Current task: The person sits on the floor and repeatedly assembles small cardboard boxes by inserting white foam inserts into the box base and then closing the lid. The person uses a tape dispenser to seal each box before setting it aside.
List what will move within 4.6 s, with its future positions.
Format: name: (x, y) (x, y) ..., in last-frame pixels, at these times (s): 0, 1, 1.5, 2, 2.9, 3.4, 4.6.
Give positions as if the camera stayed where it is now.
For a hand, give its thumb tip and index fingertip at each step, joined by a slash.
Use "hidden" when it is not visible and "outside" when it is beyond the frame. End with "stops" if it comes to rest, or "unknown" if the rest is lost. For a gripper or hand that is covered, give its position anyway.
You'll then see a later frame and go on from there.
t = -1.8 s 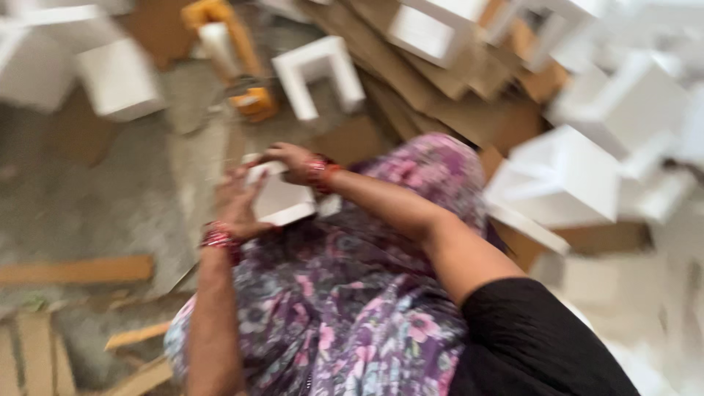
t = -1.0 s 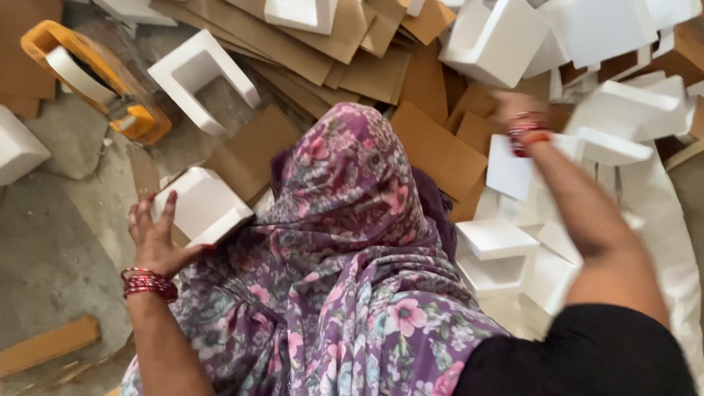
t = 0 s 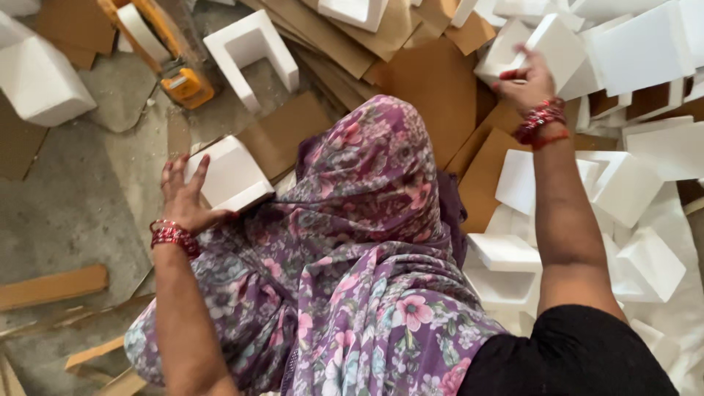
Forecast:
white U-shaped foam insert: (231, 176) (234, 175) (233, 179) (232, 172) (231, 159) (231, 166) (250, 178)
orange-brown cardboard sheet: (429, 90) (375, 57) (368, 53) (360, 67) (418, 9) (221, 90) (247, 181)
left hand: (232, 219)/(205, 159) (245, 212)/(212, 154) (249, 220)/(213, 162) (245, 212)/(212, 150) (241, 200)/(211, 137) (244, 201)/(211, 142) (209, 177)/(206, 170)
right hand: (494, 87)/(517, 49) (382, 90)/(388, 41) (380, 81)/(387, 34) (370, 94)/(365, 55) (404, 71)/outside (228, 124)/(218, 40) (259, 169)/(274, 167)

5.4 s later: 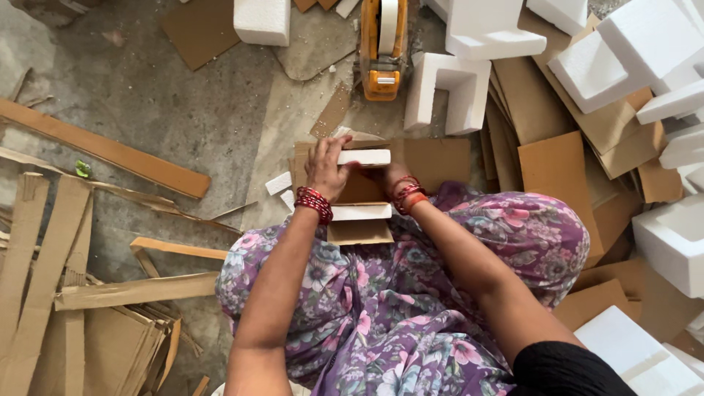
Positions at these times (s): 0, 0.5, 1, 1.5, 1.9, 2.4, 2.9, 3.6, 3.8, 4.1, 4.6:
white U-shaped foam insert: (361, 185) (360, 180) (362, 181) (365, 175) stops
orange-brown cardboard sheet: (360, 189) (361, 185) (362, 186) (363, 180) (363, 177) (364, 176) stops
left hand: (359, 162)/(347, 143) (359, 160)/(347, 145) (356, 159)/(357, 141) (343, 152)/(358, 138) (347, 158)/(358, 133) (347, 154)/(364, 134) (343, 154)/(364, 133) (347, 157)/(368, 136) (347, 155)/(368, 133) (347, 155)/(368, 135) (348, 154)/(363, 140)
right hand: (368, 171)/(369, 165) (389, 163)/(393, 131) (376, 165)/(374, 142) (396, 86)/(397, 85) (385, 84)/(389, 90) (380, 172)/(383, 173) (379, 169)/(384, 166) (404, 118)/(400, 114) (388, 91)/(383, 103) (377, 88)/(375, 95) (384, 141)/(386, 143)

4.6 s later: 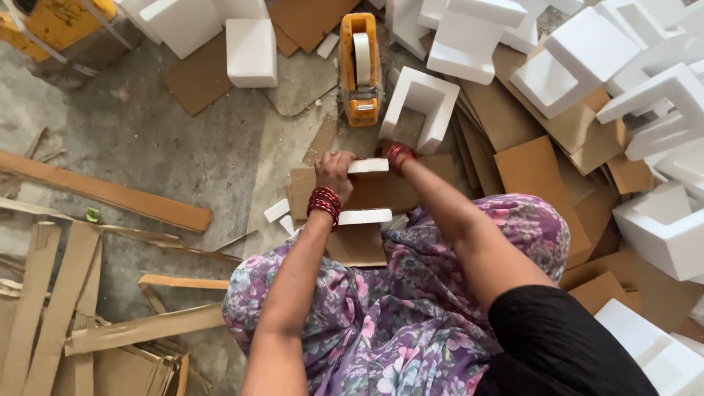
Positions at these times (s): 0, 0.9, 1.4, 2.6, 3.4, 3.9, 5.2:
white U-shaped foam insert: (365, 191) (379, 186) (385, 190) (390, 189) (386, 184) (391, 190) (371, 187)
orange-brown cardboard sheet: (365, 195) (376, 190) (377, 195) (386, 192) (384, 187) (389, 192) (369, 191)
left hand: (343, 175)/(355, 161) (350, 169)/(349, 153) (360, 172)/(364, 153) (370, 174)/(362, 160) (368, 168)/(354, 152) (369, 176)/(364, 159) (348, 173)/(362, 148)
right hand: (375, 161)/(377, 163) (370, 105)/(376, 105) (380, 175)/(380, 180) (388, 151)/(383, 156) (372, 144)/(377, 145) (388, 149)/(394, 144) (376, 171)/(367, 143)

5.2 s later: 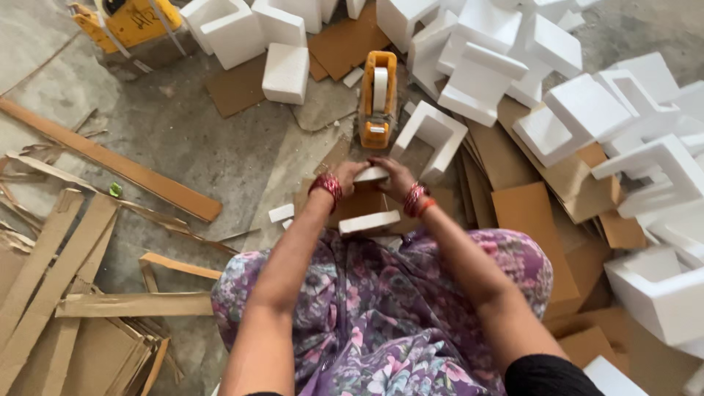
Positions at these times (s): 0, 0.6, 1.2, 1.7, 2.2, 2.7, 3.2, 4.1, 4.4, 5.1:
white U-shaped foam insert: (368, 199) (359, 198) (365, 193) (365, 194) (360, 191) (364, 189) (363, 188) (365, 196) (390, 201) (391, 198)
orange-brown cardboard sheet: (366, 202) (358, 201) (364, 195) (364, 195) (360, 192) (365, 189) (364, 188) (364, 197) (389, 202) (383, 202)
left hand: (350, 183)/(367, 163) (343, 181)/(357, 164) (344, 179)/(366, 161) (344, 178)/(364, 162) (341, 174)/(361, 158) (346, 174)/(365, 157) (344, 177)/(365, 161) (339, 182)/(350, 161) (370, 180)/(374, 162) (372, 182)/(379, 164)
right hand: (376, 184)/(371, 157) (387, 117)/(390, 118) (383, 194)/(386, 195) (380, 187)/(385, 186) (398, 152)/(396, 148) (373, 128)/(372, 132) (370, 169)/(372, 167) (399, 177)/(374, 157) (386, 121)/(387, 121) (381, 195)/(384, 202)

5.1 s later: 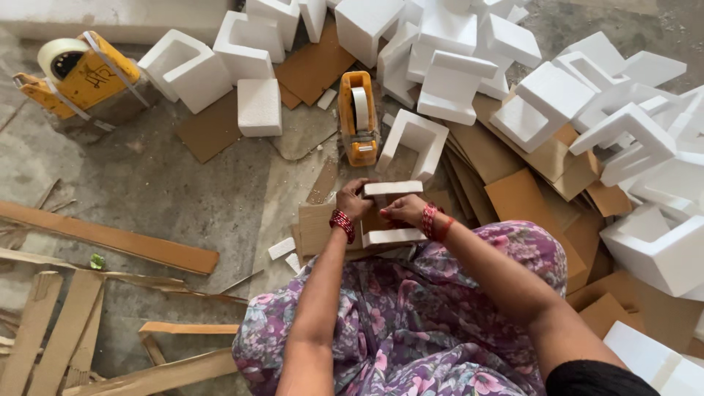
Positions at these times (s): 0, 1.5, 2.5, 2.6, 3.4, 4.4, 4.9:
left hand: (371, 200)/(374, 181) (378, 210)/(370, 195) (376, 198)/(370, 178) (375, 201)/(366, 186) (363, 204)/(359, 182) (369, 195)/(364, 177) (368, 193)/(364, 174)
right hand: (382, 211)/(386, 218) (367, 157)/(368, 163) (377, 184)/(378, 179) (376, 179)/(377, 172) (417, 208)/(413, 175) (387, 194)/(387, 195) (390, 216)/(386, 211)

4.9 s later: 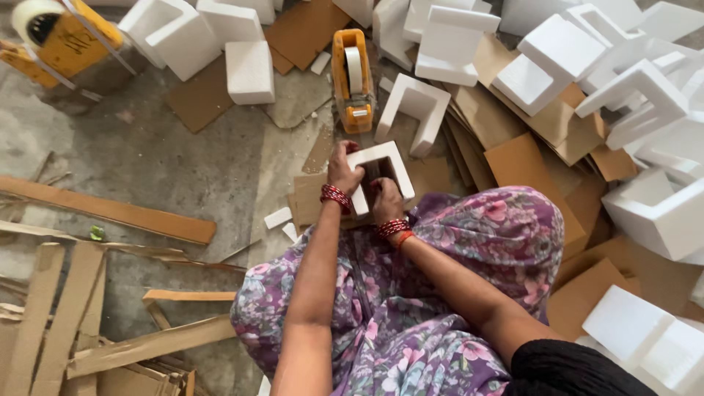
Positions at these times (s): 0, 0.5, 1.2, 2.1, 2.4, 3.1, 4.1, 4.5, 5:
white U-shaped foam insert: (378, 176) (380, 172) (376, 185) (380, 207) (378, 210) (364, 219) hidden hidden hidden
orange-brown cardboard sheet: (378, 180) (380, 175) (375, 189) (370, 188) (365, 191) (370, 217) hidden hidden hidden
white U-shaped foam insert: (548, 64) (548, 64) (548, 64) (548, 64) (548, 64) (548, 64) (548, 64) (563, 46) (459, 140)
left hand: (358, 165)/(353, 145) (360, 162)/(356, 145) (357, 172)/(352, 154) (367, 215)/(367, 211) (369, 220)/(370, 215) (351, 204)/(349, 200) (346, 189)/(339, 179) (307, 198)/(298, 185) (310, 200)/(301, 184)
right hand: (381, 188)/(377, 183) (363, 173)/(366, 164) (358, 119)/(357, 125) (366, 172)/(367, 165) (358, 180)/(353, 160) (359, 198)/(355, 191) (664, 125)/(703, 109) (512, 47)/outside (460, 151)/(474, 121)

